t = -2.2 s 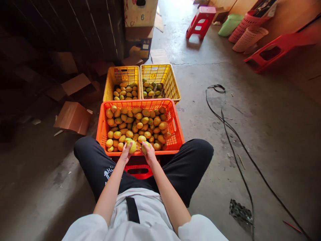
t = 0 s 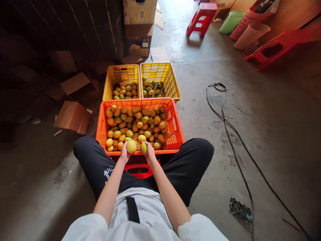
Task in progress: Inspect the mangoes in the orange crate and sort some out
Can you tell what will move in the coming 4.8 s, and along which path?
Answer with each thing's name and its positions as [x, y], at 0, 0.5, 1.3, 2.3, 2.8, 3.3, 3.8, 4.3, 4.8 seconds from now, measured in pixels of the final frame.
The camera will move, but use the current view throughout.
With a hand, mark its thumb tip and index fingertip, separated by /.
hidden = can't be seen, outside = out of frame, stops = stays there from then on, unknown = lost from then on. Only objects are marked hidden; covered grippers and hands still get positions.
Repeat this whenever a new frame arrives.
left hand: [128, 139]/[134, 140] [129, 138]/[132, 141] [129, 140]/[134, 141] [132, 140]/[132, 142] [128, 139]/[134, 142] [134, 141]/[133, 140] [130, 139]/[134, 142] [134, 142]/[131, 142] [130, 140]/[134, 142]

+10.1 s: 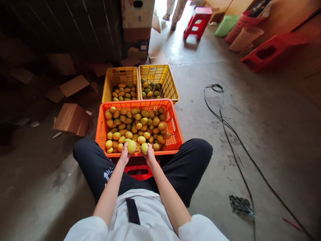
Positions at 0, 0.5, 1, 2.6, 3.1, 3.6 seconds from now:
left hand: [128, 140]/[132, 143] [132, 142]/[130, 143] [131, 141]/[130, 143] [129, 140]/[130, 143] [135, 144]/[129, 143] [130, 141]/[133, 143]
right hand: [147, 142]/[143, 144] [140, 142]/[143, 143] [145, 141]/[145, 144] [143, 140]/[141, 143] [139, 143]/[143, 142] [145, 141]/[143, 143]

